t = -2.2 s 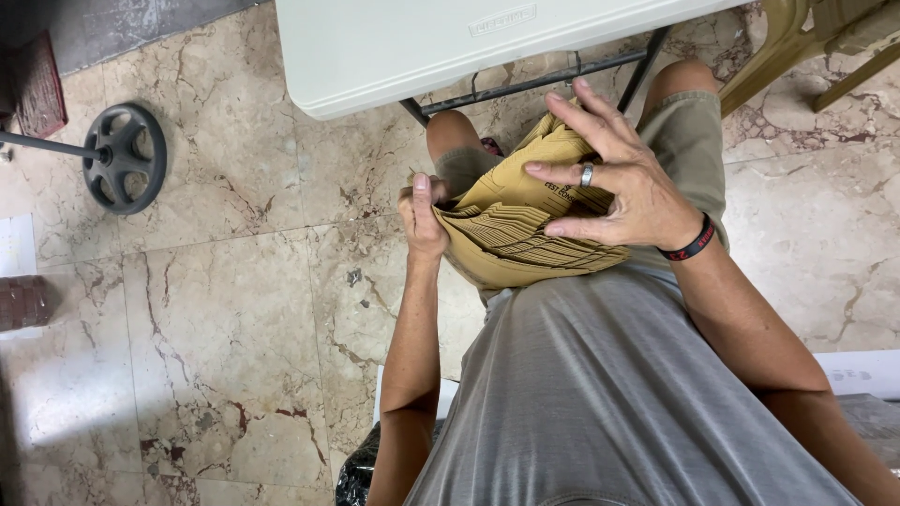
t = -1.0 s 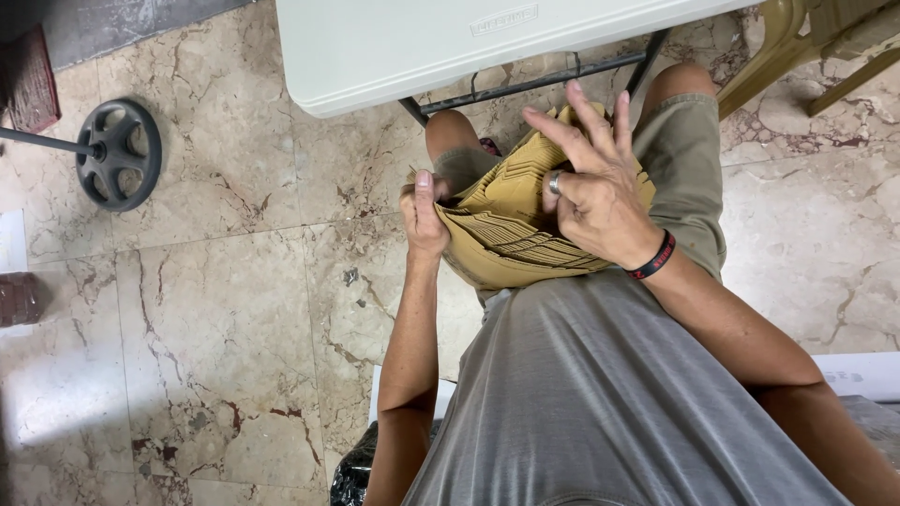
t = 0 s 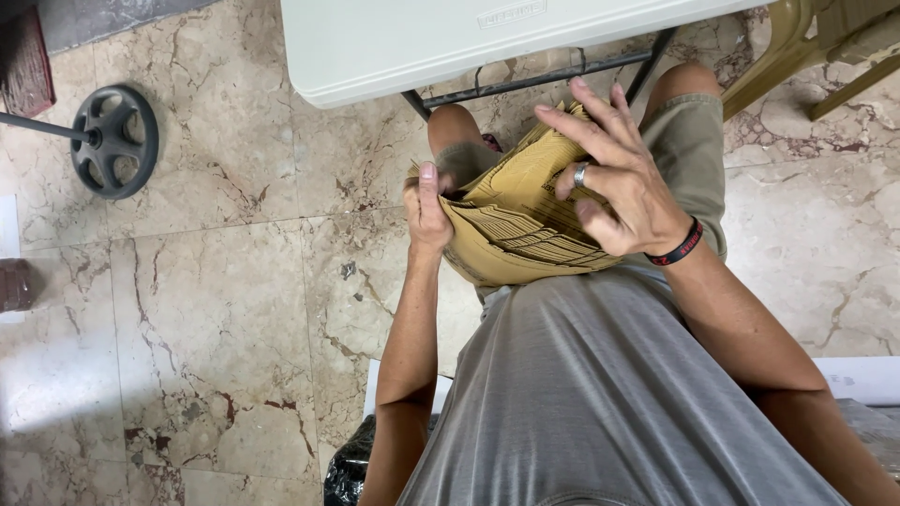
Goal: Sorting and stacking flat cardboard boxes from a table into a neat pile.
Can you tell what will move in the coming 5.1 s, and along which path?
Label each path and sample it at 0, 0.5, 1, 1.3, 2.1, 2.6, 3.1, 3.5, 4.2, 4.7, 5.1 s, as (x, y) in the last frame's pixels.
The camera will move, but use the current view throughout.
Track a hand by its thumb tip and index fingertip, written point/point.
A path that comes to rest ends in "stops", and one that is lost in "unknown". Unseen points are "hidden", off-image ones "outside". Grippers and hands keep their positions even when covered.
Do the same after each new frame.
bundle of flat printed cardboard boxes: (532, 214) (530, 213) (526, 214) (517, 213) (521, 212) (518, 214) (505, 210) (525, 213) (519, 206) (534, 185) (582, 79)
left hand: (426, 167)/(463, 195) (428, 169)/(449, 209) (428, 169)/(462, 195) (427, 170)/(462, 195) (428, 169)/(454, 205) (430, 167)/(461, 195) (449, 118)/(461, 128) (517, 95)/(511, 143) (396, 207)/(409, 209) (424, 193)/(409, 170) (405, 139)/(378, 108)
right hand: (574, 200)/(569, 203) (532, 222)/(563, 201) (534, 191)/(493, 179) (520, 242)/(495, 182) (517, 226)/(496, 184) (520, 194)/(497, 183) (529, 202)/(534, 155) (560, 172)/(591, 121) (662, 77)/(613, 91) (634, 129)/(626, 119) (764, 49)/outside

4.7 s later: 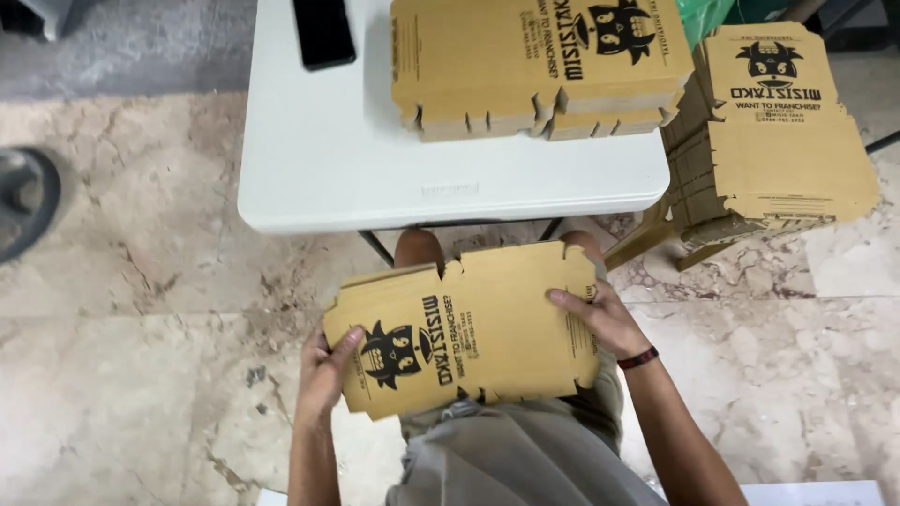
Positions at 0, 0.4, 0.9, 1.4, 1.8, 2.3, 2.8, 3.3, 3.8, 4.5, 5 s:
bundle of flat printed cardboard boxes: (467, 332) (509, 269) (470, 103) (480, 92) (482, 96) (492, 90) (532, 1) (554, 15) (548, 31) (551, 18) (557, 23)
left hand: (362, 331)/(349, 304) (352, 296)/(330, 262) (321, 130)/(287, 77) (343, 145)/(255, 95) (340, 150)/(274, 93) (338, 158)/(284, 95) (362, 21)/outside (412, 18)/outside (425, 26)/(377, 17) outside outside
right hand: (552, 295)/(545, 282) (641, 263)/(674, 210) (614, 93)/(660, 38) (623, 88)/(691, 67) (646, 113)/(691, 60) (655, 100)/(655, 83) outside outside outside (504, 127)/(504, 115) (486, 122)/(487, 117)

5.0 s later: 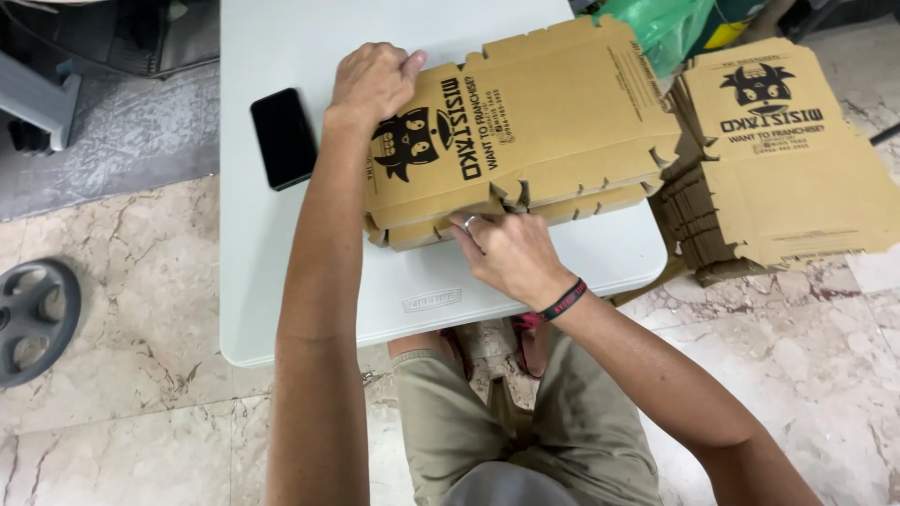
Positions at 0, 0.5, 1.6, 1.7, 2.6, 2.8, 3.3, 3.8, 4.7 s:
bundle of flat printed cardboard boxes: (515, 119) (514, 127) (507, 128) (507, 128) (491, 129) stops
left hand: (421, 55)/(403, 92) (413, 58)/(392, 54) (357, 119)/(350, 126) (357, 120)/(355, 128) (309, 247)/(288, 231) (294, 248)/(280, 234) (283, 243)/(273, 231) stops
right hand: (457, 231)/(458, 222) (577, 207)/(572, 207) (668, 169)/(681, 169) (667, 169)/(682, 168) (776, 249)/(819, 243) (715, 246)/(758, 224) (734, 240)/(764, 219) (861, 213)/(897, 240) (854, 212)/(875, 238)

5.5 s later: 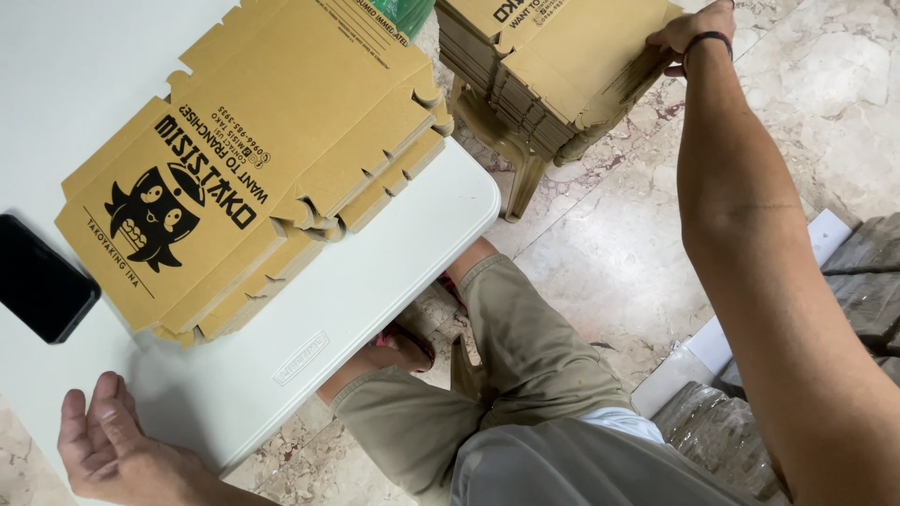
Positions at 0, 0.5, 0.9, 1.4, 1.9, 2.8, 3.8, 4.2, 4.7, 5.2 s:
bundle of flat printed cardboard boxes: (565, 28) (582, 17) (572, 18) outside (722, 362) (446, 479) (454, 480) (453, 481) (450, 491) (434, 490)
left hand: (101, 402)/(70, 397) (109, 400)/(75, 396) (107, 393)/(74, 389) (75, 423)/(41, 416) (426, 300)/(494, 292) outside/(357, 482) (377, 497)/(332, 474) (383, 493)/(321, 476) (381, 494)/(348, 476) (374, 496)/(357, 478)
right hand: (647, 39)/(674, 38) (680, 10)/(687, 9) (648, 30)/(659, 25) outside (896, 253)/(830, 197) (543, 347)/(525, 321) (544, 354)/(522, 298) (532, 357)/(514, 300) (536, 344)/(524, 299) (527, 331)/(527, 301)

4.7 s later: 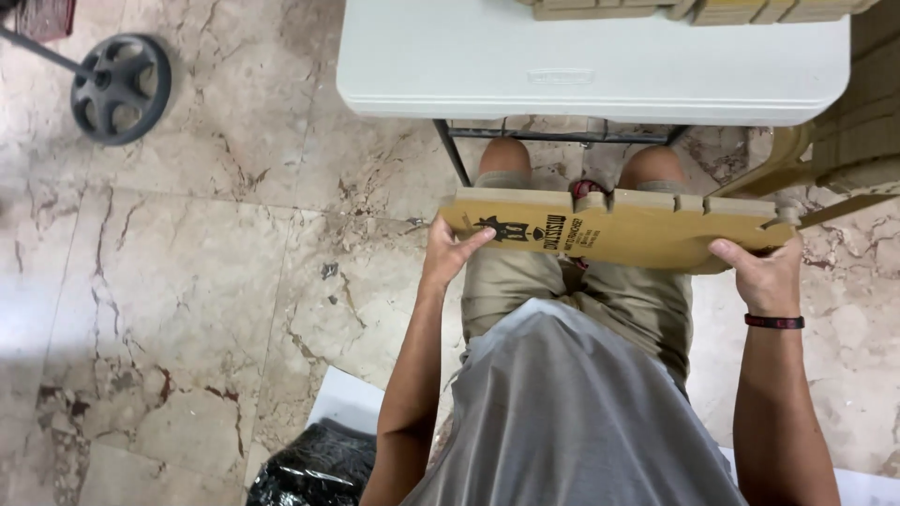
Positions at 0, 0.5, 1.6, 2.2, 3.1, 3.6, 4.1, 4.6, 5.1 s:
bundle of flat printed cardboard boxes: (612, 229) (610, 216) (538, 245) (521, 259) (553, 276) (543, 283) (541, 290) (537, 296) (540, 285)
left hand: (493, 233)/(474, 208) (494, 225)/(482, 212) (447, 246)/(462, 238) (414, 260)/(418, 238) (453, 207)/(474, 235) (439, 189)/(454, 234) (423, 205)/(445, 248) (420, 217)/(440, 257) (427, 214)/(445, 257)
right hand: (715, 244)/(738, 209) (713, 232)/(737, 214) (531, 163)/(560, 161) (531, 186)/(579, 179) (478, 250)/(507, 234) (468, 253)/(488, 238) (594, 304)/(579, 275) (584, 301)/(584, 305) (589, 283)/(567, 261)

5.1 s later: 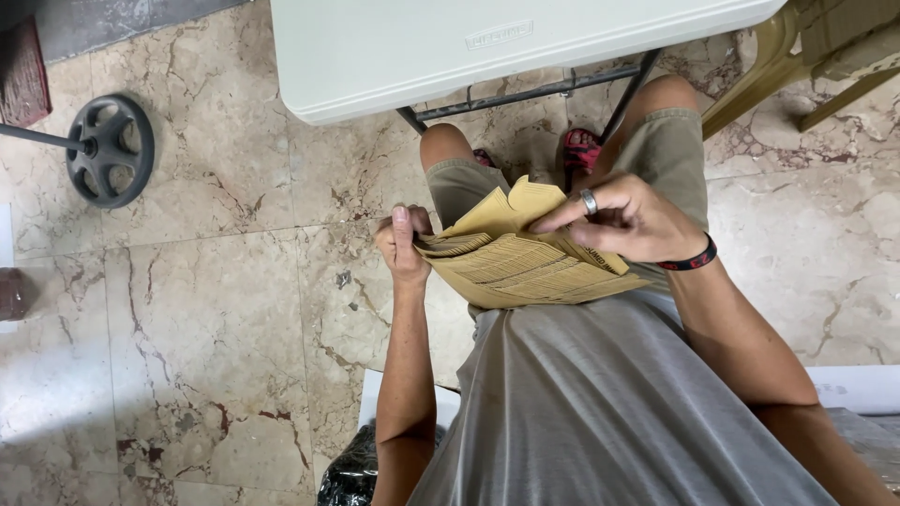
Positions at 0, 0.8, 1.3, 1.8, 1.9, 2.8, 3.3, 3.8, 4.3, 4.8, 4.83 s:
bundle of flat printed cardboard boxes: (523, 256) (527, 253) (523, 249) (526, 246) (527, 247) (527, 244) (528, 242) (525, 241) (523, 239) (515, 236) (514, 236)
right hand: (565, 244)/(538, 228) (567, 246)/(542, 217) (593, 238)/(524, 222) (547, 254)/(526, 224) (549, 251)/(529, 225) (563, 225)/(528, 205) (545, 252)/(522, 218) (548, 227)/(519, 209) (538, 253)/(515, 213) (536, 205)/(509, 195) (537, 206)/(508, 198)

